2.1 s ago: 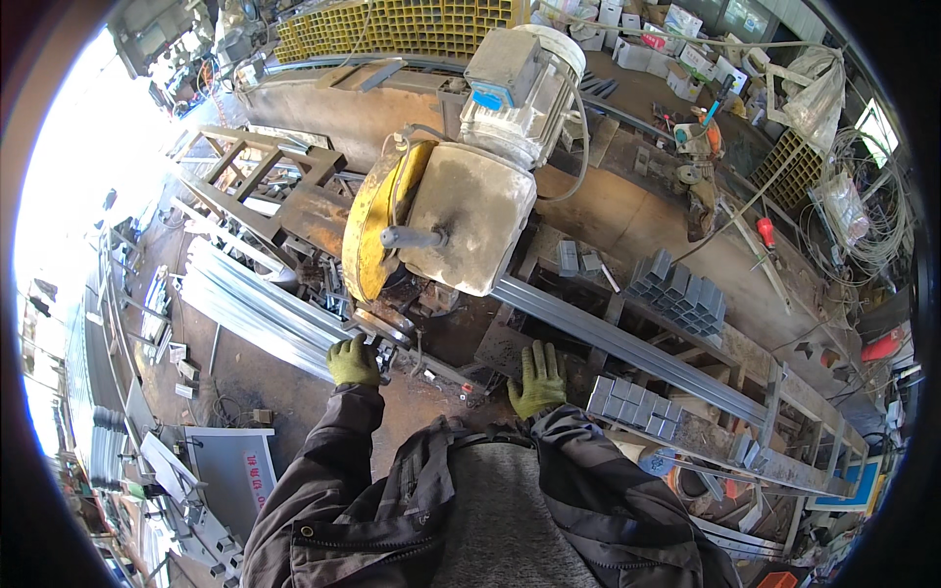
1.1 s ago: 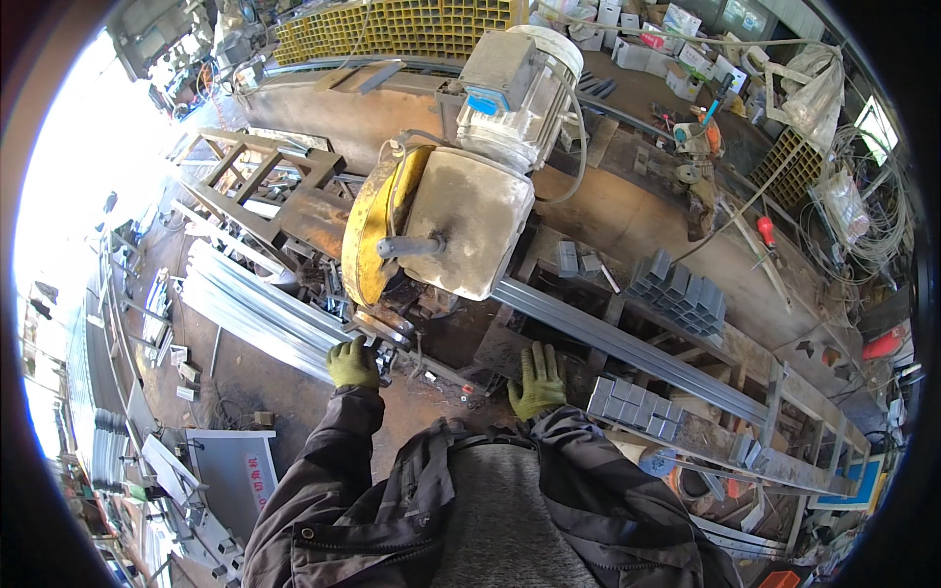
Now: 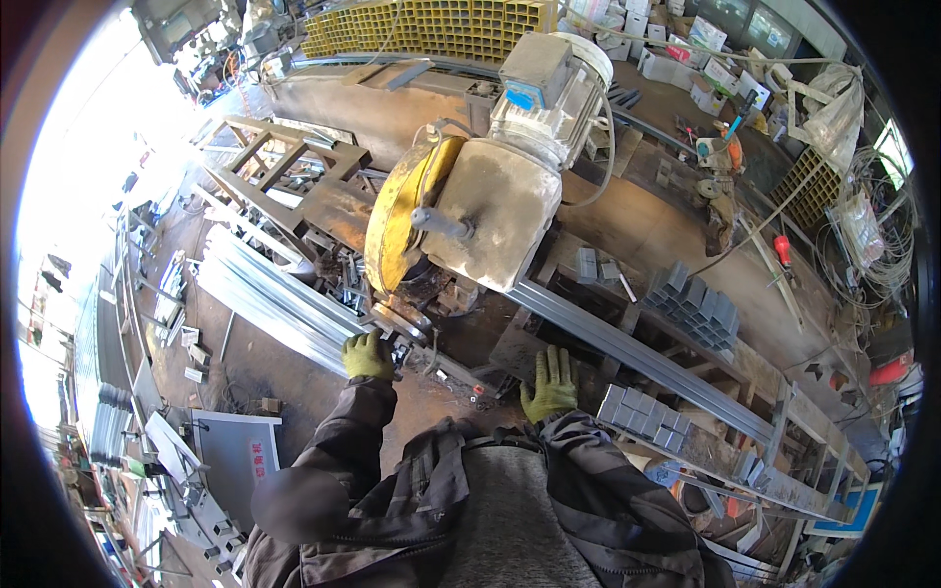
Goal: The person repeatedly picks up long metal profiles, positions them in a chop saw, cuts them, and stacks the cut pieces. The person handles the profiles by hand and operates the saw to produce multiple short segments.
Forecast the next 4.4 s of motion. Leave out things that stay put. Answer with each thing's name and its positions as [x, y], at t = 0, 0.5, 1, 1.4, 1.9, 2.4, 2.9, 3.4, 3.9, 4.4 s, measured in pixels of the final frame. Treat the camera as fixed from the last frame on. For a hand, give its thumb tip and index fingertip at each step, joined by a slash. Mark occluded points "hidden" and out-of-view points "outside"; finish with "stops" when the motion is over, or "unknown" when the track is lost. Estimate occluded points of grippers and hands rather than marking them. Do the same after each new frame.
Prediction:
bundle of long galvanized square tubes: [625, 350] [625, 350] [625, 350] [625, 350] [625, 350] [625, 350] [625, 350] [625, 350] [634, 368] [692, 379]
bunch of short galvanized tube offcuts: hidden hidden [394, 228] [394, 228] [367, 208] [296, 307] hidden hidden hidden hidden
left hand: [385, 343]/[380, 331] [390, 344]/[380, 329] [348, 310]/[339, 309] [389, 246]/[397, 211] [364, 195]/[365, 190] [302, 334]/[293, 333] [271, 280]/[273, 279] [496, 338]/[508, 314] [558, 335]/[582, 306] [587, 334]/[606, 309]
right hand: [524, 386]/[542, 352] [524, 385]/[542, 354] [531, 391]/[548, 353] [538, 397]/[556, 357] [539, 393]/[556, 354] [538, 393]/[554, 353] [532, 395]/[550, 355] [520, 388]/[540, 359] [561, 462]/[570, 449] [566, 477]/[567, 473]

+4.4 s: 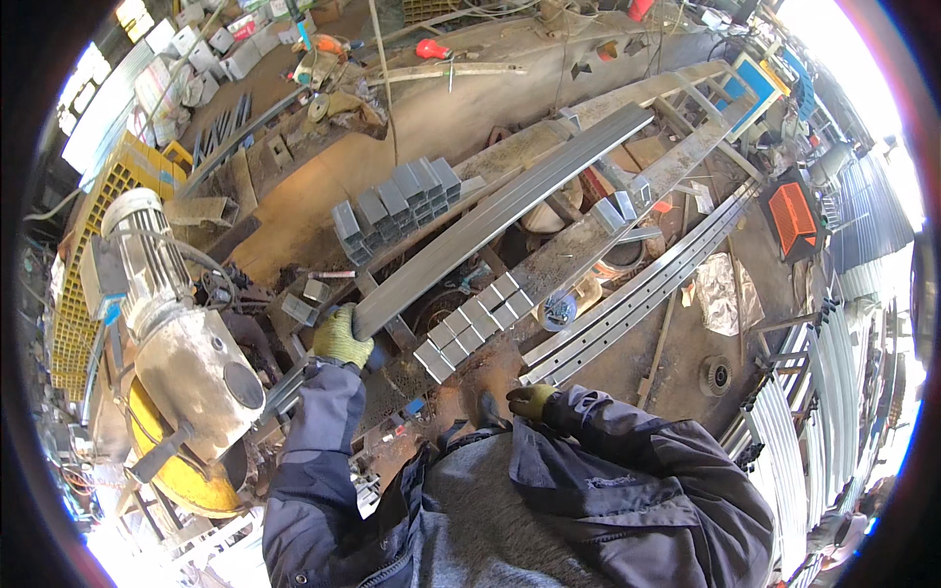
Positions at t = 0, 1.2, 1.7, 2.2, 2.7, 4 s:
bundle of long galvanized square tubes: [493, 215] [623, 523] [618, 565] [660, 573] outside hidden
left hand: [367, 334]/[352, 303] [450, 455]/[489, 406] [460, 490]/[503, 464] [609, 582]/[638, 563] [666, 584]/[696, 565] outside/[387, 585]
right hand: [511, 406]/[511, 398] [629, 546]/[628, 519] [637, 585]/[638, 566] outside/[667, 582] outside/[628, 584] [392, 516]/[388, 505]

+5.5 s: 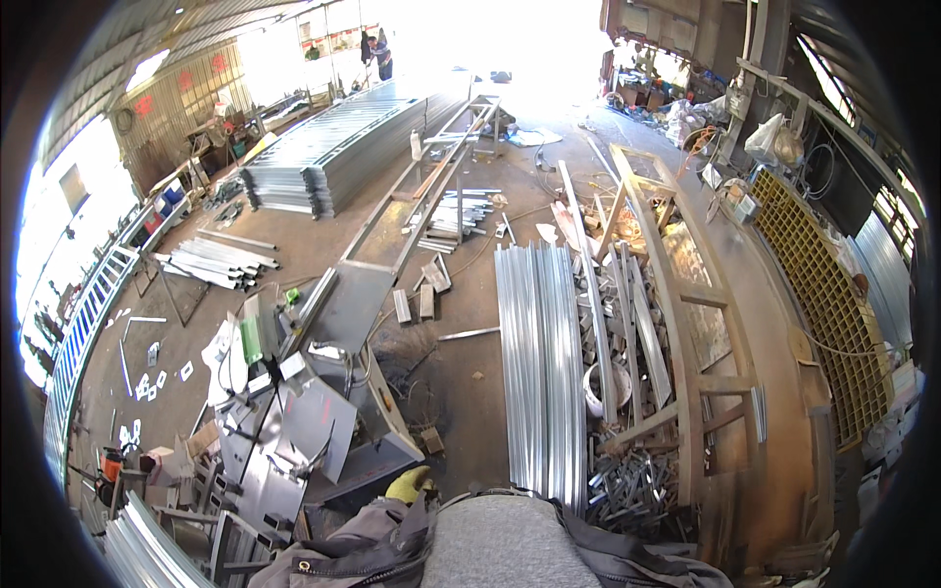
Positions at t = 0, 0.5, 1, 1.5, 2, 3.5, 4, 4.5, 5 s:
left hand: [433, 483]/[429, 468] [444, 399]/[440, 390] [459, 294]/[457, 289] [457, 233]/[454, 231] [476, 173]/[476, 173] [528, 106]/[527, 107] [546, 93]/[545, 94] [541, 89]/[539, 90] [562, 75]/[562, 76]
right hand: [569, 527]/[571, 527] [560, 430]/[566, 433] [547, 368]/[552, 374] [543, 261]/[549, 268] [546, 236]/[552, 245] [568, 145]/[572, 149] [574, 132]/[577, 137] [579, 107]/[581, 110] [584, 108]/[585, 111]

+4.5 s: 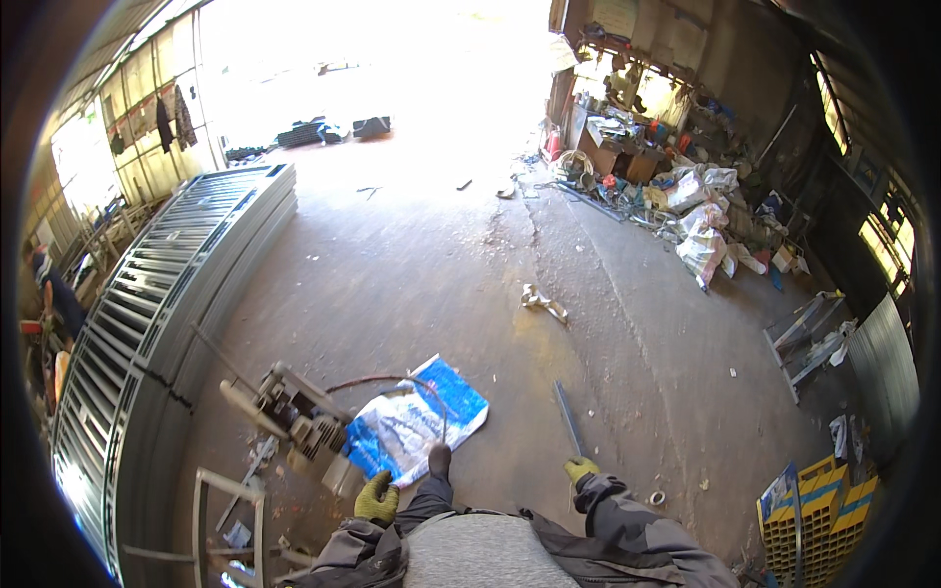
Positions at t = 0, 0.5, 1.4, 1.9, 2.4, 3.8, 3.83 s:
left hand: [394, 484]/[386, 471] [491, 267]/[490, 260] [521, 161]/[518, 162] [533, 140]/[530, 141] [528, 128]/[525, 129] [536, 104]/[531, 105] [536, 104]/[531, 105]
right hand: [561, 467]/[565, 465] [568, 401]/[570, 409] [572, 223]/[574, 230] [585, 205]/[589, 211] [570, 153]/[573, 157] [588, 105]/[596, 108] [588, 105]/[596, 108]

